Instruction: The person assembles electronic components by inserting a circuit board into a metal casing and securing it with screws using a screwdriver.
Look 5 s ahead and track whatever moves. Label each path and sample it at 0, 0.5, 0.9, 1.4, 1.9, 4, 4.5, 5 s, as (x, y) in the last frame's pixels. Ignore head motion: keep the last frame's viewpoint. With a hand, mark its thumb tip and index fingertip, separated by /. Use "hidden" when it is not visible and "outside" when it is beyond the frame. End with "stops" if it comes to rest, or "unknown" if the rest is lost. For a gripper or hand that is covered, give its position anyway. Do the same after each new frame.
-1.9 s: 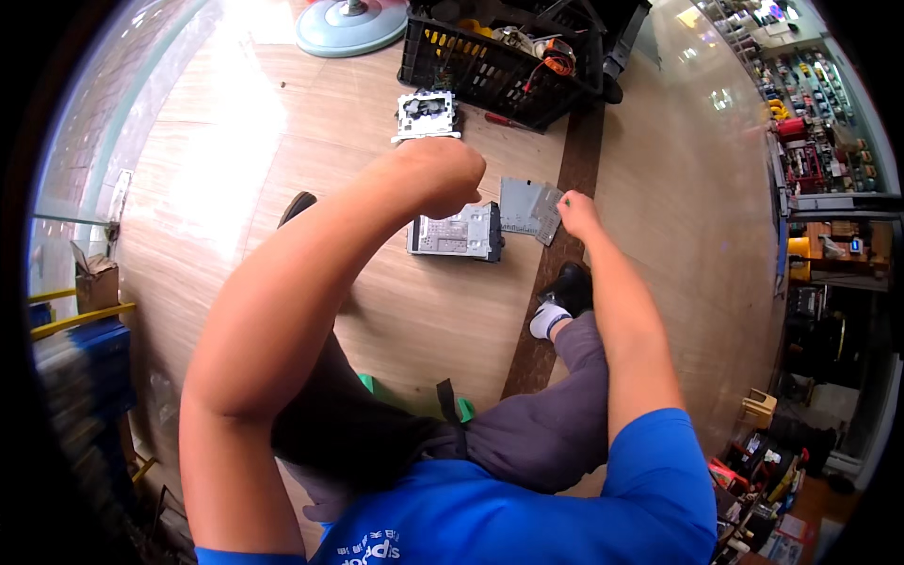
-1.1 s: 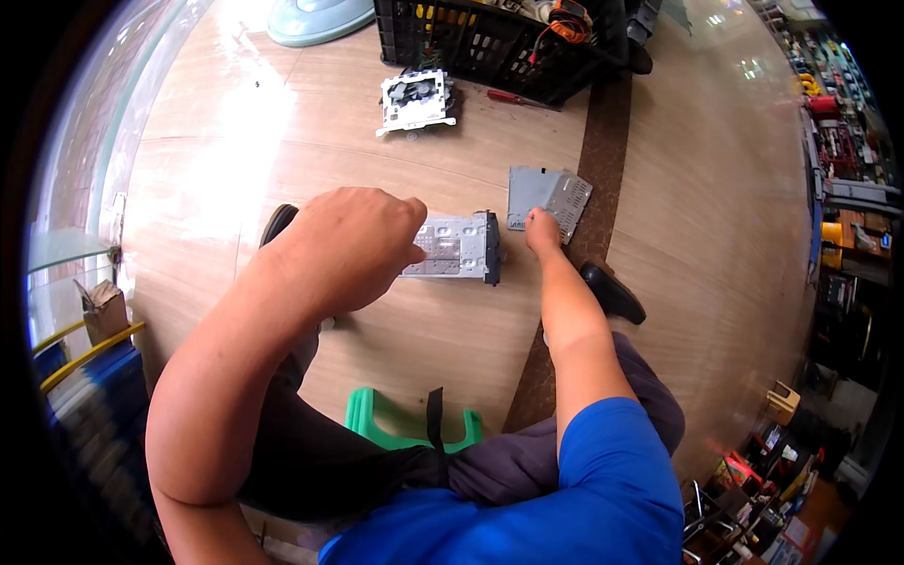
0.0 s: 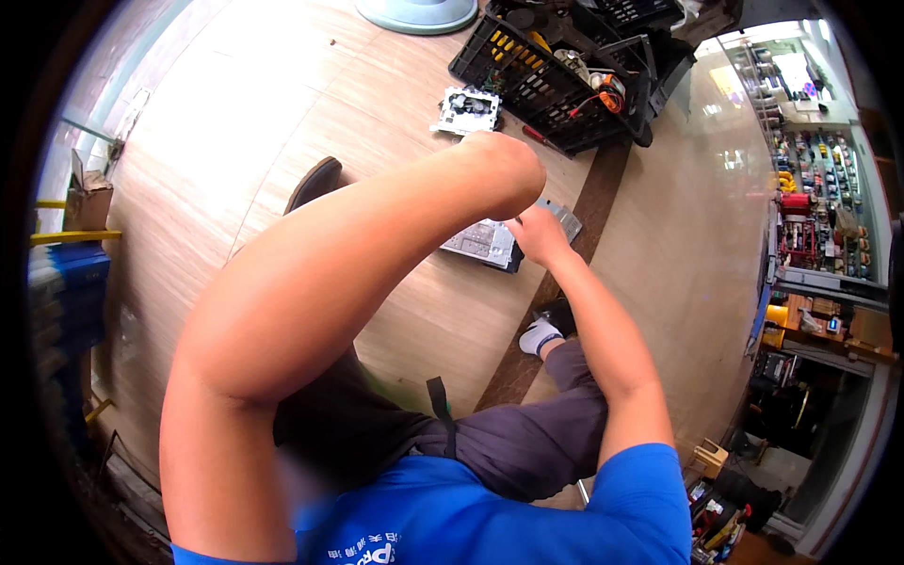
perforated metal cover plate: (477, 240) (477, 240) (477, 240) (477, 240) (477, 240) (432, 220) (431, 217) (486, 217)
left hand: (493, 199)/(501, 192) (503, 216)/(491, 198) (470, 223)/(473, 216) (452, 238)/(460, 224) (438, 236)/(447, 211) (470, 195)/(435, 202) (460, 181)/(430, 194) (541, 166)/(524, 173)
right hand: (508, 221)/(512, 217) (530, 245)/(535, 235) (526, 251)/(527, 245) (561, 257)/(550, 240) (560, 267)/(557, 257) (462, 213)/(460, 209) (460, 218)/(456, 216) (560, 193)/(553, 187)

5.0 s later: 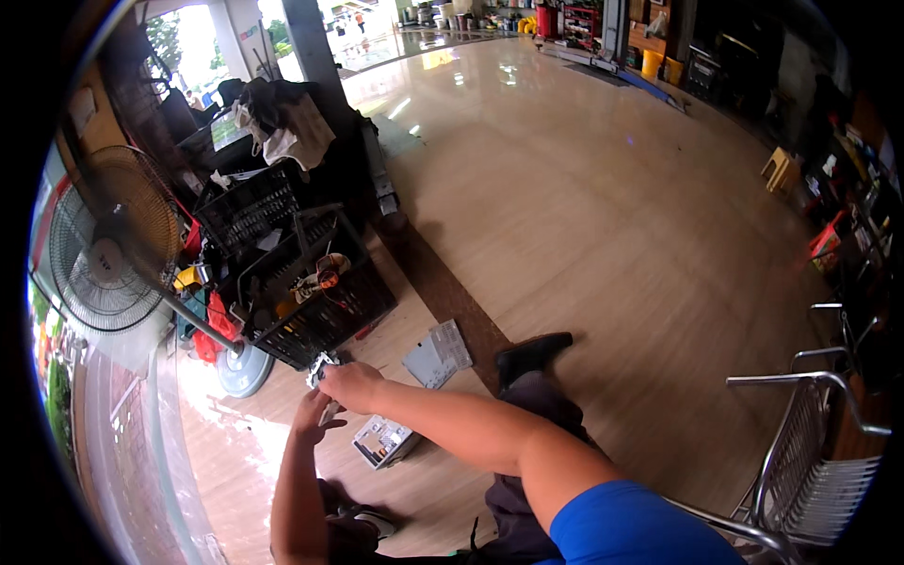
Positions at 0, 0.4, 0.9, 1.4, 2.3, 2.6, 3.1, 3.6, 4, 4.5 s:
perforated metal cover plate: (352, 438) (325, 421) (338, 408) (355, 394) (331, 420) (330, 419) (307, 401) stops
green-handled screwdriver: hidden hidden (338, 383) (355, 375) (325, 392) (320, 384) (322, 391) (324, 400) stops
left hand: (329, 385)/(342, 391) (307, 399)/(322, 400) (328, 399)/(337, 399) (336, 394)/(346, 391) (301, 390)/(330, 381) (295, 393)/(330, 380) (281, 390)/(303, 372) (275, 390)/(293, 373) (287, 391)/(297, 377) (296, 395)/(296, 378)
right hand: (338, 392)/(338, 390) (323, 399)/(316, 394) (339, 385)/(336, 379) (343, 387)/(353, 381) (319, 400)/(329, 393) (310, 387)/(319, 381) (324, 396)/(324, 387) (338, 408)/(340, 397) (340, 407)/(342, 398) (342, 401)/(346, 393)

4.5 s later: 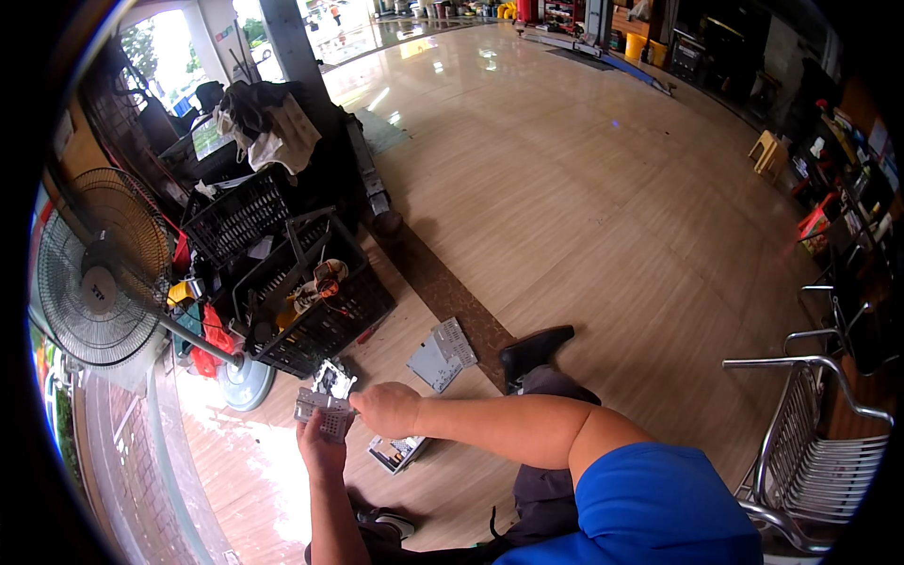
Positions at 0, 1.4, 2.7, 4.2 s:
perforated metal cover plate: (325, 412) (330, 427) (342, 404) (343, 388)
green-handled screwdriver: (350, 411) (359, 408) (364, 380) (367, 390)
left hand: (317, 412)/(313, 395) (306, 420)/(316, 410) (318, 410)/(337, 403) (370, 413)/(346, 404)

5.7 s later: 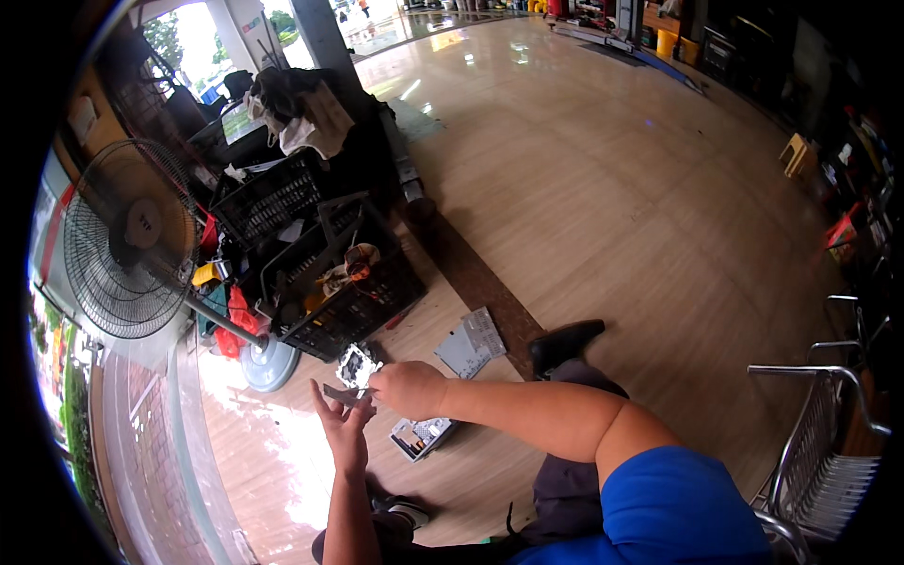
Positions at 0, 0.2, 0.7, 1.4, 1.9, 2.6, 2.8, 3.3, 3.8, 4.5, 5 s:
perforated metal cover plate: (346, 397) (345, 399) (340, 402) (363, 390) (364, 401) (363, 402) (367, 401) (378, 389) (367, 394) (376, 382) (389, 406)
green-handled screwdriver: (369, 388) (365, 397) (361, 401) (366, 380) (365, 384) (366, 396) (367, 395) (382, 370) (371, 382) (382, 361) (377, 378)
left hand: (360, 402)/(321, 380) (353, 400)/(320, 379) (330, 402)/(337, 384) (366, 399)/(347, 386) (381, 412)/(343, 381) (381, 407)/(362, 387) (391, 409)/(371, 387) (403, 418)/(376, 387) (385, 407)/(371, 391) (382, 414)/(358, 393) (389, 421)/(364, 387)
right hand: (378, 395)/(383, 390) (378, 402)/(381, 396) (367, 408)/(372, 399) (370, 384)/(379, 383) (370, 393)/(379, 391) (371, 401)/(379, 396) (372, 398)/(380, 395) (382, 371)/(392, 374) (369, 390)/(385, 384) (381, 364)/(394, 366) (378, 385)/(390, 383)

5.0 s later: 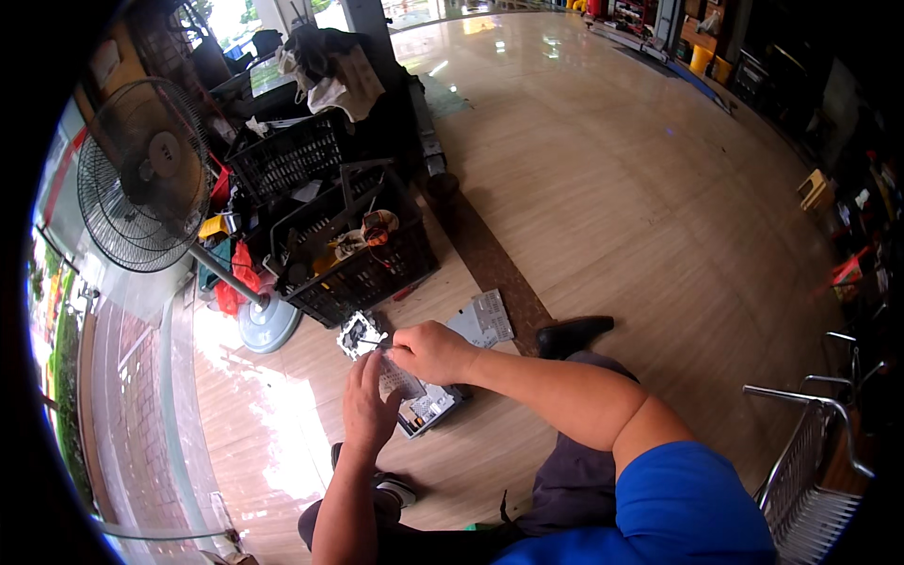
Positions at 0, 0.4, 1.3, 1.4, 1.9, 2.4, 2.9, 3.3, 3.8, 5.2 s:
perforated metal cover plate: (400, 377) (373, 366) (392, 365) (395, 367) (398, 379) (375, 364) (386, 360) (406, 347) (415, 361) (413, 343)
green-handled screwdriver: (391, 346) (388, 351) (394, 342) (395, 340) (392, 341) (399, 347) (408, 355) (422, 315) (418, 329) (423, 312)
left hand: (396, 393)/(376, 354) (388, 378)/(356, 355) (392, 387)/(363, 345) (395, 391)/(370, 345) (411, 404)/(384, 347) (406, 388)/(355, 343) (418, 382)/(363, 342) (419, 387)/(374, 339) (409, 382)/(389, 342) (421, 380)/(385, 334)
right hand: (393, 353)/(404, 352) (385, 363)/(400, 354) (396, 345)/(408, 346) (395, 345)/(410, 345) (395, 349)/(409, 350) (391, 358)/(404, 350) (399, 366)/(409, 362) (419, 329)/(428, 336) (418, 341)/(429, 349) (423, 322)/(435, 331)

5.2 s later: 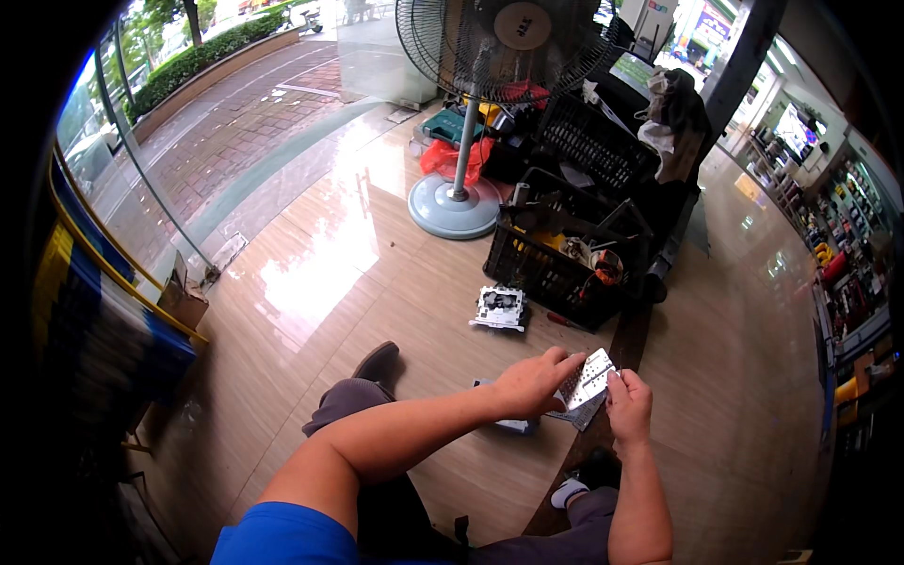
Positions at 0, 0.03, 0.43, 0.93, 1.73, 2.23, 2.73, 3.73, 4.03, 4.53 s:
perforated metal cover plate: (588, 380) (588, 380) (588, 386) (579, 362) (567, 347) (570, 353) (581, 376) (560, 362) (566, 365) (570, 366)
green-handled screwdriver: (616, 370) (616, 370) (615, 374) (591, 385) (588, 376) (591, 376) (605, 371) (584, 380) (586, 381) (598, 376)
left hand: (561, 406)/(583, 354) (561, 406)/(583, 355) (560, 399)/(577, 362) (557, 387)/(562, 354) (548, 381)/(545, 351) (553, 389)/(550, 360) (546, 382)/(549, 358) (550, 383)/(547, 339) (554, 391)/(551, 347) (554, 383)/(549, 362)
right hand: (609, 376)/(605, 389) (610, 375)/(607, 390) (609, 377)/(605, 391) (578, 390)/(583, 391) (579, 379)/(585, 382) (587, 375)/(588, 382) (603, 373)/(603, 382) (576, 387)/(583, 389) (582, 382)/(587, 391) (593, 377)/(595, 383)

